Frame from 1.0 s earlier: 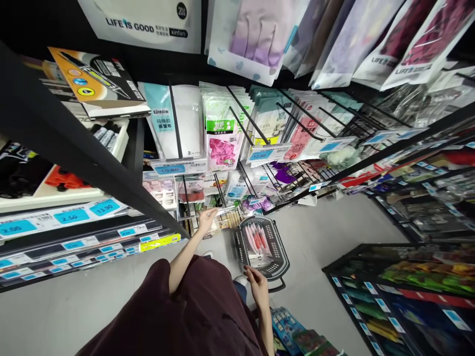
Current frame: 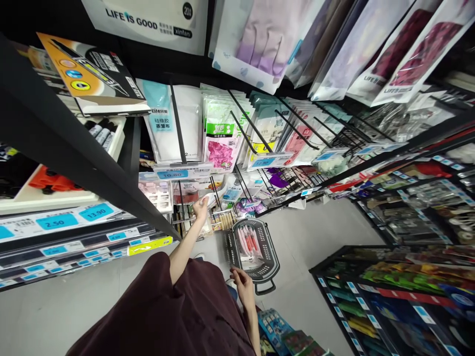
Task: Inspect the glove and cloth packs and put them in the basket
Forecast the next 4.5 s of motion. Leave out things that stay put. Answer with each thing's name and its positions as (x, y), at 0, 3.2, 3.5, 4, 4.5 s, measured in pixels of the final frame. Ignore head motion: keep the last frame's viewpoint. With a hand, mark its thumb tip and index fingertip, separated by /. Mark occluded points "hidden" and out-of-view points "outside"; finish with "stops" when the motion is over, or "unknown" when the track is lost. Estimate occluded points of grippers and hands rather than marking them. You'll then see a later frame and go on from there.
white disposable glove pack with red 50 badge: (211, 198) (199, 175) (199, 175) (199, 175) hidden
left hand: (208, 195)/(208, 196) (214, 255)/(215, 260) (235, 258)/(235, 260) (267, 267)/(266, 268) (262, 270)/(263, 267)
right hand: (235, 270)/(231, 269) (244, 298)/(250, 296) (242, 304)/(252, 304) (248, 304)/(257, 310) (253, 304)/(259, 307)

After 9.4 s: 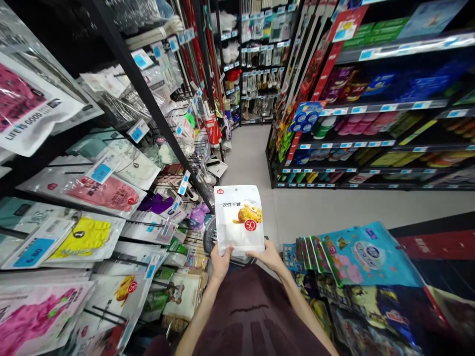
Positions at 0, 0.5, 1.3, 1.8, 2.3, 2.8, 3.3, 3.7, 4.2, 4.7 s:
white disposable glove pack with red 50 badge: (239, 221) (240, 222) (240, 221) (241, 233) (245, 237) (248, 239) (247, 237) (246, 237) (252, 230) (247, 230)
left hand: (231, 246)/(229, 244) (231, 247)/(228, 241) (233, 245)/(230, 241) (235, 244)/(232, 237) (238, 251)/(233, 239) (240, 249)/(235, 236) (233, 242)/(234, 235) (232, 243)/(233, 237) (235, 250)/(237, 236) (231, 262)/(254, 249)
right hand: (246, 253)/(249, 247) (248, 254)/(252, 250) (250, 246)/(249, 246) (250, 243)/(249, 238) (256, 239)/(256, 227) (257, 237)/(260, 225) (257, 235)/(261, 222) (255, 235)/(261, 222) (261, 232)/(270, 220) (259, 233)/(264, 220)

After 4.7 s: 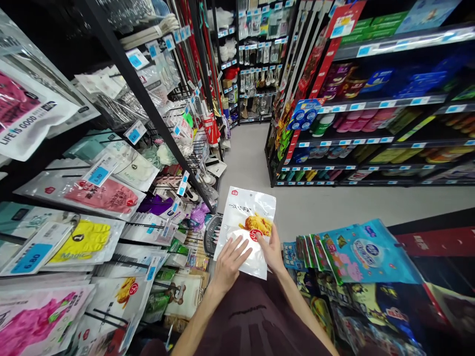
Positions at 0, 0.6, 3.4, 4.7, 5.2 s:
white disposable glove pack with red 50 badge: (246, 230) (250, 235) (222, 213) (233, 227) (241, 219)
left hand: (231, 263)/(254, 249) (238, 259)/(255, 251) (196, 239)/(210, 226) (223, 237)/(220, 232) (231, 241)/(227, 232)

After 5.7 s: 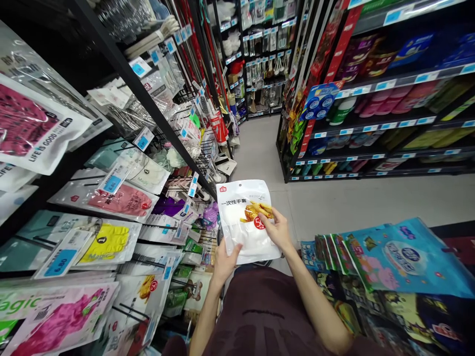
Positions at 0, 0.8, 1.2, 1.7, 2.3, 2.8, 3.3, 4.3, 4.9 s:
white disposable glove pack with red 50 badge: (249, 221) (247, 219) (250, 212) (245, 219) (238, 220) (252, 220) stops
left hand: (240, 244)/(235, 233) (244, 253)/(226, 230) (243, 249)/(239, 232) (232, 251)/(243, 235) (235, 239)/(237, 237) (248, 242)/(242, 231) (255, 249)/(254, 243) (257, 249)/(252, 238) (256, 250)/(251, 238)
right hand: (260, 214)/(259, 207) (258, 213)/(257, 207) (263, 208)/(263, 201) (255, 212)/(253, 205) (255, 217)/(250, 225) (268, 209)/(267, 203) stops

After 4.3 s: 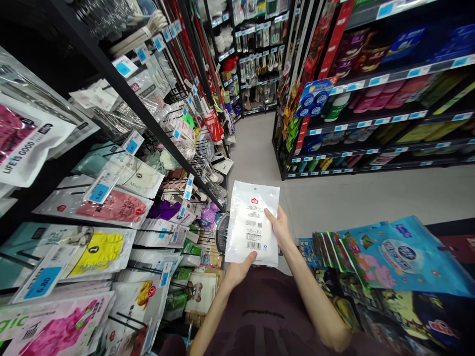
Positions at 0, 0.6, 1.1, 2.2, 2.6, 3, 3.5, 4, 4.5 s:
white disposable glove pack with red 50 badge: (253, 223) (252, 224) (249, 223) (241, 250) (218, 287) (192, 334) outside (173, 348) (163, 343)
left hand: (254, 253)/(250, 241) (253, 254)/(249, 241) (245, 250)/(245, 240) (239, 287)/(247, 268) (229, 336)/(224, 304) (193, 352)/(177, 332) outside/(159, 353) outside/(164, 350) outside/(162, 348)
right hand: (266, 209)/(267, 204) (265, 210)/(266, 205) (258, 214)/(258, 206) (239, 251)/(238, 242) (217, 283)/(219, 274) (190, 325)/(195, 313) outside/(175, 345) (167, 345)/(171, 336) (166, 338)/(167, 334)

